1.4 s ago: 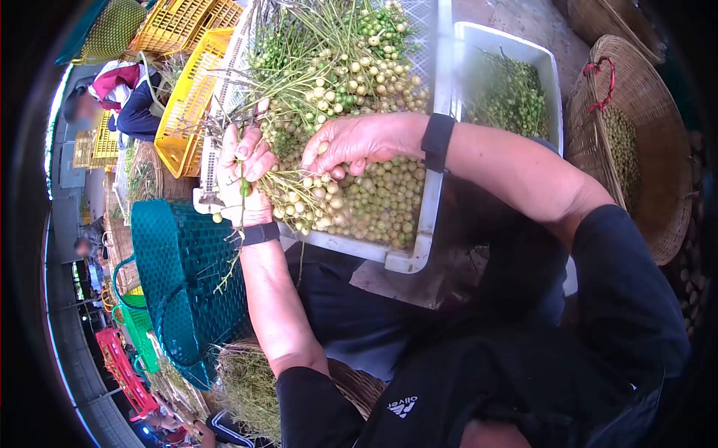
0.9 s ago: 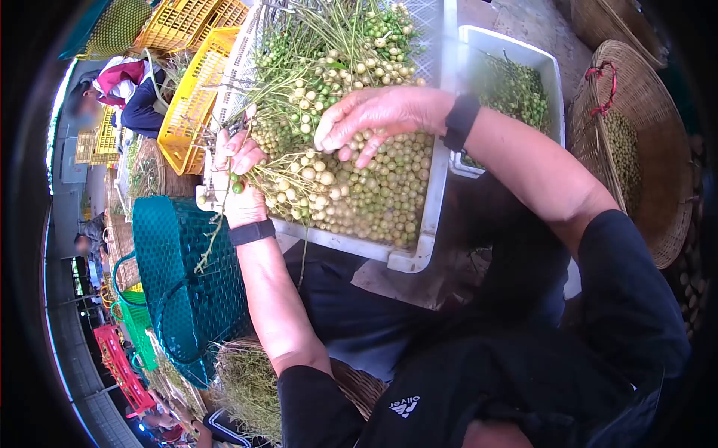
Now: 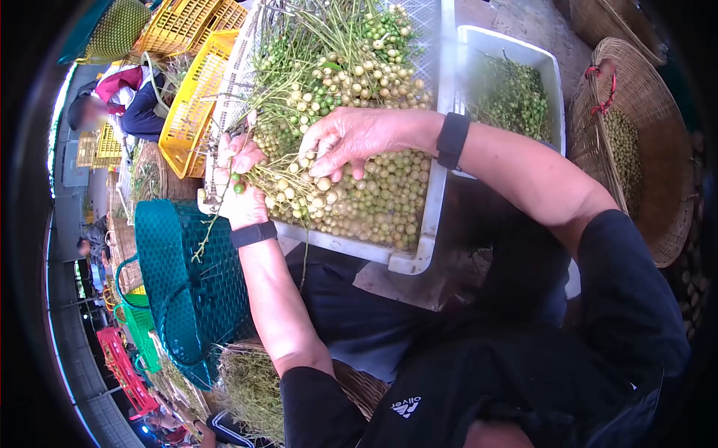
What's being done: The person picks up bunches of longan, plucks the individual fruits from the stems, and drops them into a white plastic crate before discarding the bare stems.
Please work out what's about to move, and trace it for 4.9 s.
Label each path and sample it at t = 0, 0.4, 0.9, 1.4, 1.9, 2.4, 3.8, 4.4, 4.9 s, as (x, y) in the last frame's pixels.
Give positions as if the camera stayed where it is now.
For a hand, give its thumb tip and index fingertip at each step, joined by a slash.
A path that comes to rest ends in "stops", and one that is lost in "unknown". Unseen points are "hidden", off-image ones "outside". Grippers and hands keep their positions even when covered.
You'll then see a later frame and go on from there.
bunch of longan on stems: (285, 185) (281, 178) (284, 183) (283, 168) (279, 177) (279, 176) (283, 166) (282, 167) (277, 162)
right hand: (316, 170)/(311, 164) (313, 125)/(307, 132) (311, 176)/(314, 174) (312, 128)/(312, 140) (314, 165)/(322, 170) (324, 155)/(321, 152) (335, 124)/(341, 131) (318, 149)/(317, 159) (329, 127)/(326, 139)

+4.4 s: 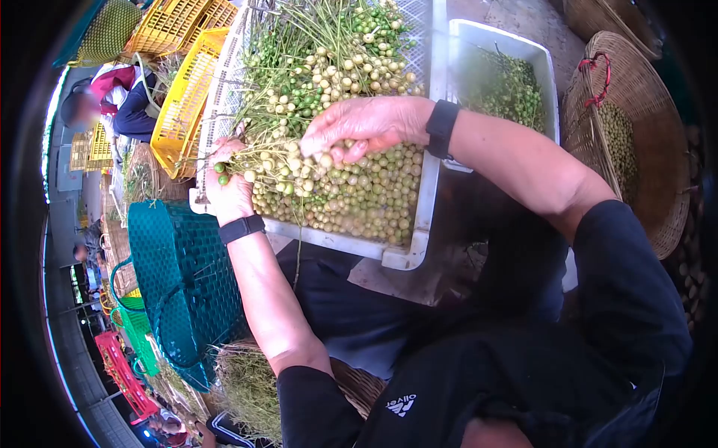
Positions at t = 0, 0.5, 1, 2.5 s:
right hand: (308, 144)/(308, 155) (319, 122)/(316, 134) (317, 161)/(314, 167) (322, 166)/(338, 173)

